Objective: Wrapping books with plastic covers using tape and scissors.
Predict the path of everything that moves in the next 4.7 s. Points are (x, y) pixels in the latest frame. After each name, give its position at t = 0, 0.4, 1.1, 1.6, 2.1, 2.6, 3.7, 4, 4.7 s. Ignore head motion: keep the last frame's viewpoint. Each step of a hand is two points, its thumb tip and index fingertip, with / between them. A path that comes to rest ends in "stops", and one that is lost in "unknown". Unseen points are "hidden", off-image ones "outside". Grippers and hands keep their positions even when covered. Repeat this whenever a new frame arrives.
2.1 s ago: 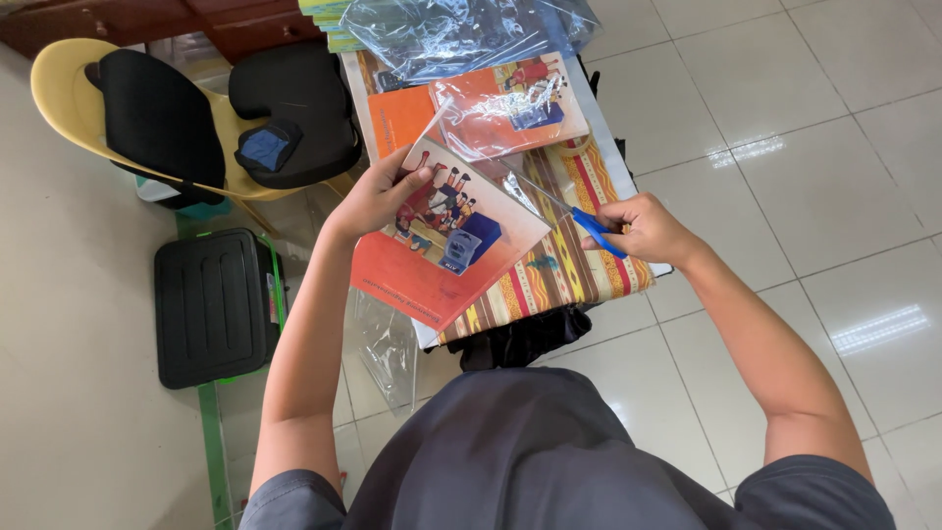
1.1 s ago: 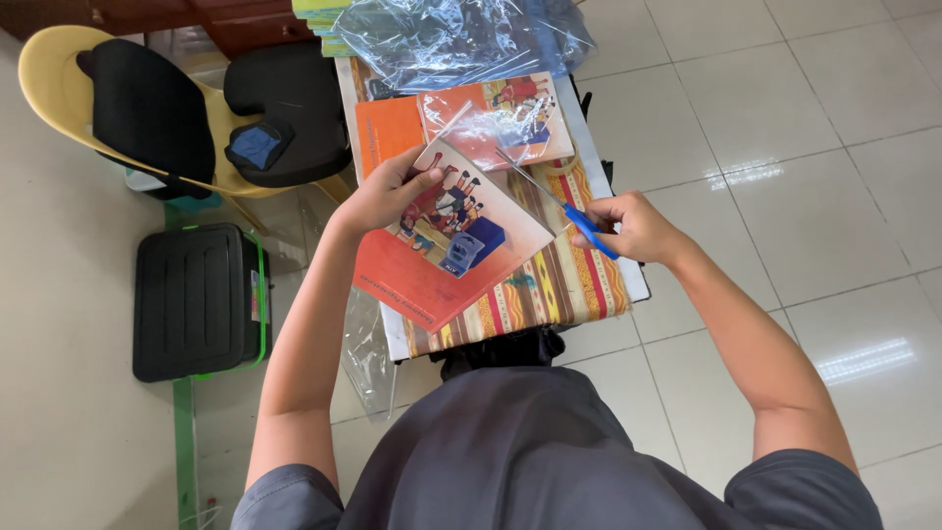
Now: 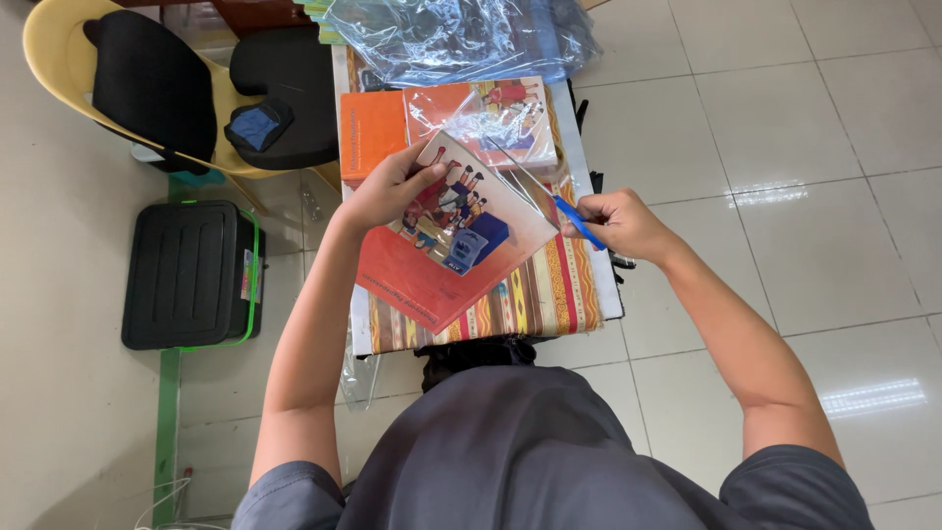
orange book in clear plastic cover: (449, 234) (452, 237) (463, 242) (463, 242) (450, 192) (434, 159) (276, 161) (264, 168) (256, 166)
blue-handled scissors: (558, 202) (553, 197) (552, 190) (558, 185) (601, 160) (569, 145) (500, 254) (528, 175) (514, 130)
left hand: (441, 168)/(447, 153) (449, 171)/(456, 164) (468, 175)/(475, 170) (474, 177)/(482, 171) (410, 130)/(418, 120) (349, 125)/(372, 125) (354, 198)/(351, 175) (336, 200)/(338, 177) (331, 203)/(330, 176)
right hand: (564, 231)/(584, 236) (557, 227)/(572, 231) (553, 224)/(570, 228) (560, 215)/(574, 225) (558, 198)/(557, 189) (517, 194)/(537, 177) (504, 273)/(503, 283) (476, 196)/(486, 204) (462, 165)/(481, 158)

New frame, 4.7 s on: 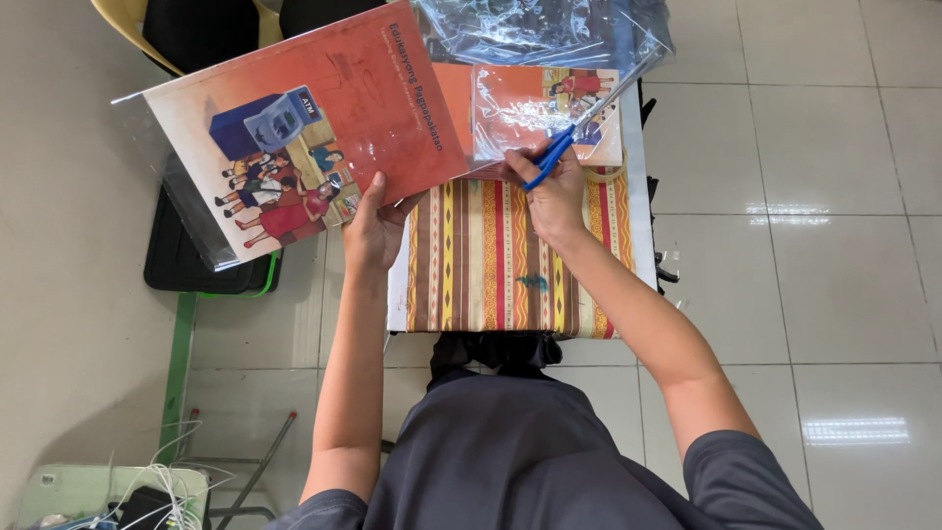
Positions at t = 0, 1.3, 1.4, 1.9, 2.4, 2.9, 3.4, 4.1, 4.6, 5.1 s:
orange book in clear plastic cover: (306, 130) (312, 118) (312, 119) (316, 115) (321, 110) (324, 108) (323, 108) (333, 106) stops
blue-handled scissors: (577, 127) (505, 202) (506, 203) (513, 204) (517, 205) (515, 204) (514, 204) (520, 197) (519, 188) (518, 177)
left hand: (378, 179)/(378, 149) (378, 164)/(389, 141) (379, 163)/(389, 140) (383, 162)/(390, 138) (387, 160)/(393, 134) (387, 159)/(392, 134) (383, 158)/(391, 134) (393, 160)/(407, 140) stops
right hand: (516, 156)/(536, 151) (508, 232)/(509, 246) (509, 234)/(509, 247) (517, 235)/(516, 251) (520, 235)/(521, 253) (516, 236)/(520, 254) (510, 238)/(515, 256) (517, 229)/(522, 251) (518, 217)/(524, 242) (517, 209)/(523, 233)

